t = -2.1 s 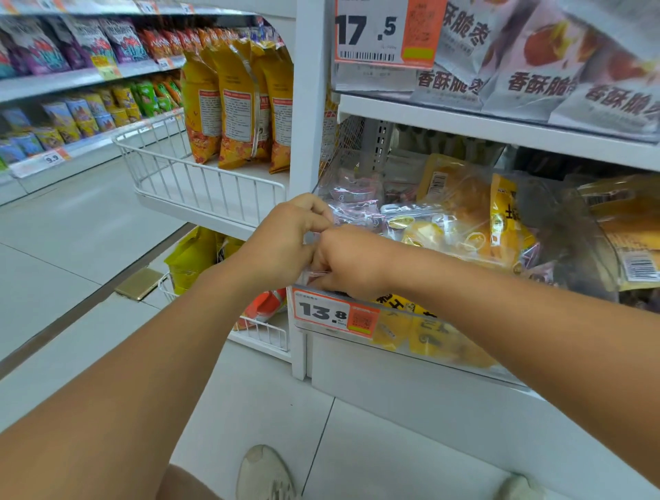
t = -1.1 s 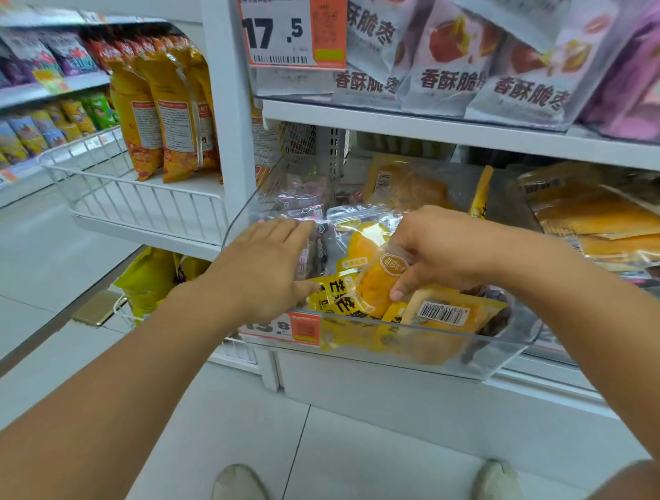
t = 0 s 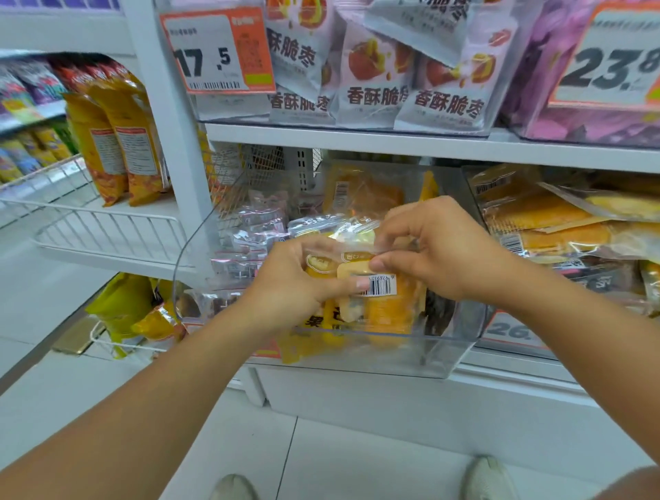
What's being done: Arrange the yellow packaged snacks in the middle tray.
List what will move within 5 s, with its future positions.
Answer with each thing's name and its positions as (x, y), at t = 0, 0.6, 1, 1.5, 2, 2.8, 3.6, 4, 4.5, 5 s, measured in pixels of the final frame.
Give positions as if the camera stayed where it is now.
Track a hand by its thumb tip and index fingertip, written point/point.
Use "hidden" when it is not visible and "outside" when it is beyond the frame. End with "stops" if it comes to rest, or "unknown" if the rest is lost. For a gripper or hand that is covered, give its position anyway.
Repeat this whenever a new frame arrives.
yellow dried mango packet with barcode: (384, 297) (337, 281) (362, 285) (305, 253) (290, 237) (338, 240) (380, 268) (416, 238) (420, 243) (403, 248)
yellow dried mango packet: (428, 188) (428, 188) (403, 227) (376, 236) (350, 248) (377, 273) (398, 271) (434, 259) (440, 255) (413, 288)
left hand: (376, 288)/(354, 252) (345, 256)/(338, 232) (363, 242)/(366, 242) (294, 207)/(297, 212) (266, 205)/(273, 202) (374, 219)/(365, 202) (373, 250)/(375, 267) (417, 270)/(399, 247) (428, 308)/(407, 232) (411, 308)/(405, 255)
right hand: (370, 264)/(383, 264) (352, 287)/(347, 242) (427, 242)/(384, 201) (379, 212)/(393, 207) (367, 209)/(374, 231) (364, 260)/(383, 178) (385, 244)/(406, 213) (429, 218)/(440, 189) (412, 211)/(451, 219) (388, 235)/(412, 183)

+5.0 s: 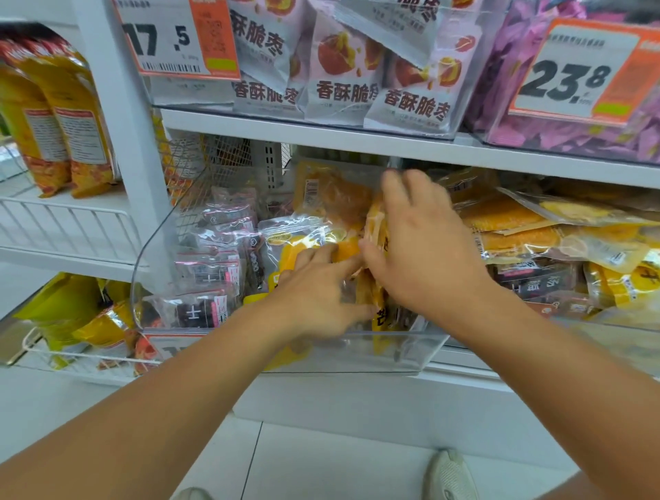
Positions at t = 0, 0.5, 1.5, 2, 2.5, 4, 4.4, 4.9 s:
yellow dried mango packet with barcode: (372, 247) (360, 289) stops
yellow dried mango packet: (382, 289) (365, 292) stops
yellow dried mango packet: (273, 330) (273, 330) (277, 347) (328, 347) (282, 331) stops
yellow dried mango packet: (297, 247) (307, 259) (331, 304) (338, 275) stops
clear packet of dark dried fruit: hidden hidden (277, 266) (277, 266) (277, 266) (265, 246) (277, 258) (277, 258)
left hand: (379, 309)/(373, 256) (305, 275)/(282, 227) (312, 313)/(283, 308) (350, 312)/(316, 336) (308, 286)/(280, 254) (284, 268)/(264, 231) (287, 248)/(240, 216) (249, 231)/(248, 196)
right hand: (357, 235)/(381, 183) (336, 254)/(357, 243) (335, 309)/(346, 291) (306, 277)/(297, 257) (291, 251)/(288, 244) (265, 268)/(304, 260) (284, 219)/(305, 232) (290, 223)/(297, 192)

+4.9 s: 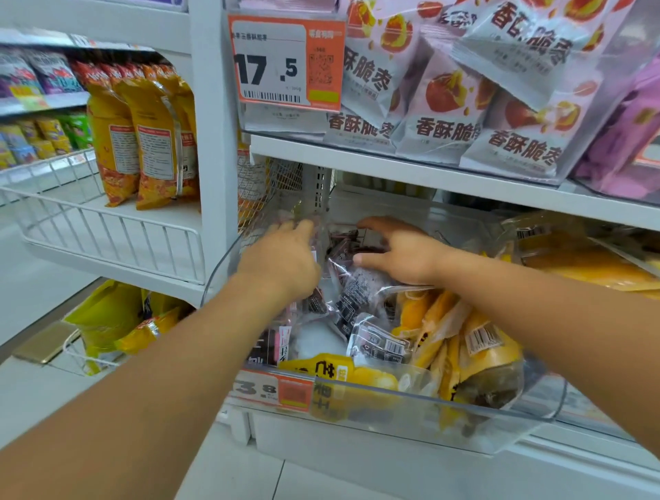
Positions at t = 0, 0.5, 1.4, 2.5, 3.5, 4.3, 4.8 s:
clear packet of dark dried fruit: (356, 292) (356, 292) (356, 292) (356, 292) (356, 292) (356, 292) (339, 270)
left hand: (310, 260)/(310, 223) (318, 281)/(317, 237) (354, 281)/(352, 254) (321, 273)/(331, 237) (331, 260)/(327, 236) (345, 299)/(328, 242) (308, 286)/(294, 216)
right hand: (351, 255)/(358, 223) (352, 251)/(365, 229) (344, 254)/(345, 233) (366, 254)/(360, 255) (322, 258)/(333, 248) (328, 235)/(352, 215) (330, 275)/(354, 267)

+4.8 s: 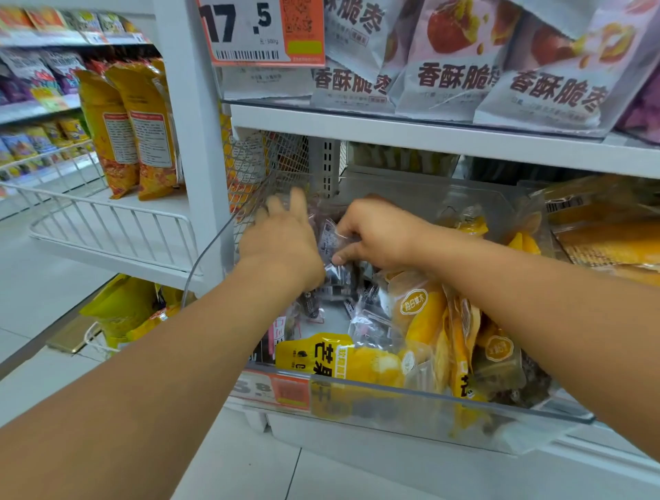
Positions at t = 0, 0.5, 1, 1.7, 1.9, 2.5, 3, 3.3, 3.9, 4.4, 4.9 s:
clear packet of dark dried fruit: (333, 253) (328, 234) (328, 237) (343, 220) stops
clear packet of dark dried fruit: (366, 289) (366, 289) (354, 290) (352, 269) (347, 283) (328, 277) (347, 270) (347, 280) (343, 288) (340, 286) (346, 282)
left hand: (310, 273)/(293, 197) (339, 256)/(314, 210) (313, 226)/(301, 225) (321, 235)/(332, 223) (295, 201)/(299, 194) (305, 272)/(295, 235) (324, 275)/(317, 233) (324, 258)/(328, 235) (349, 279)/(319, 267) (338, 295)/(318, 272) (328, 275)/(329, 262)
right hand: (334, 260)/(359, 251) (335, 255)/(349, 247) (350, 285)/(359, 266) (329, 258)/(360, 236) (324, 274)/(349, 249) (326, 270)/(359, 250) (367, 282)/(380, 268) (356, 268)/(381, 267) (362, 246)/(376, 238) (361, 268)/(372, 244) (375, 255)/(377, 254)

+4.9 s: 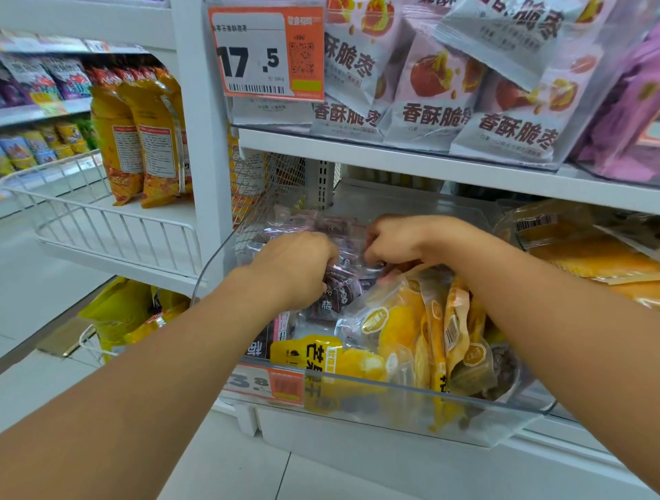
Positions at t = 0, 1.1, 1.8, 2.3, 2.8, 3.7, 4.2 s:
yellow dried mango packet: (332, 363) (332, 363) (332, 363) (332, 363) (332, 363) (369, 362) (331, 358)
clear packet of dark dried fruit: (338, 289) (321, 305) (321, 305) hidden hidden (337, 265) (337, 265)
clear packet of dark dried fruit with barcode: hidden hidden (362, 316) (325, 282) (312, 275) (329, 315) (330, 308)
left hand: (321, 282)/(323, 270) (334, 288)/(320, 281) (326, 282)/(313, 286) (305, 235)/(309, 261) (333, 278)/(312, 233) (332, 338)/(336, 282) (340, 337)/(310, 288)
right hand: (365, 264)/(367, 264) (324, 286)/(333, 286) (360, 283)/(386, 289) (328, 251)/(352, 264) (332, 281)/(344, 270) (445, 379)/(456, 374) (362, 306)/(353, 282)

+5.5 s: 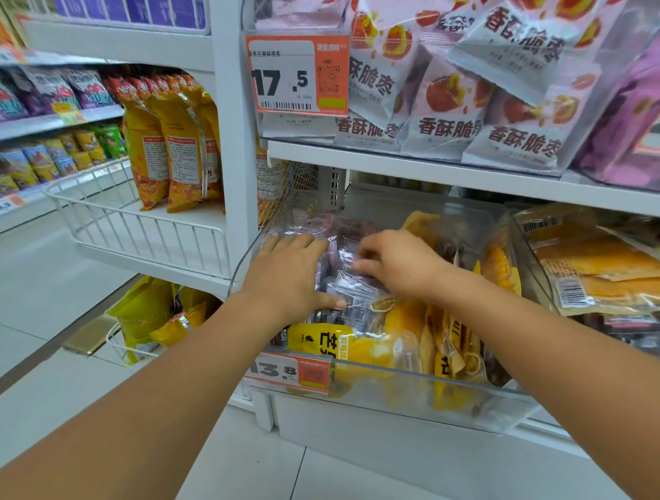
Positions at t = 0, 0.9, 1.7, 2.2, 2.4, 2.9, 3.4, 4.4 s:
yellow dried mango packet: (351, 347) (355, 356) (303, 263) (286, 243) (300, 246) (319, 255) (323, 253) (311, 254)
yellow dried mango packet: (404, 318) (390, 324) (403, 299) (317, 231) (312, 227) (316, 229) (323, 233) (307, 240)
yellow dried mango packet: hidden hidden (449, 365) (449, 365) (449, 365) (449, 365) (464, 348) (341, 217)
clear packet of dark dried fruit: (345, 263) (368, 286) stops
left hand: (351, 303)/(329, 234) (361, 352)/(319, 360) (268, 248)/(278, 264) (267, 229)/(289, 224) (307, 227)/(274, 221) (325, 247)/(319, 210) (348, 261)/(325, 210) (278, 223)/(296, 202)
right hand: (350, 263)/(360, 267) (399, 329)/(408, 320) (438, 269)/(419, 275) (345, 212)/(340, 219) (334, 226)/(341, 233) (374, 238)/(384, 239) (456, 341)/(414, 309) (375, 218)/(371, 222)

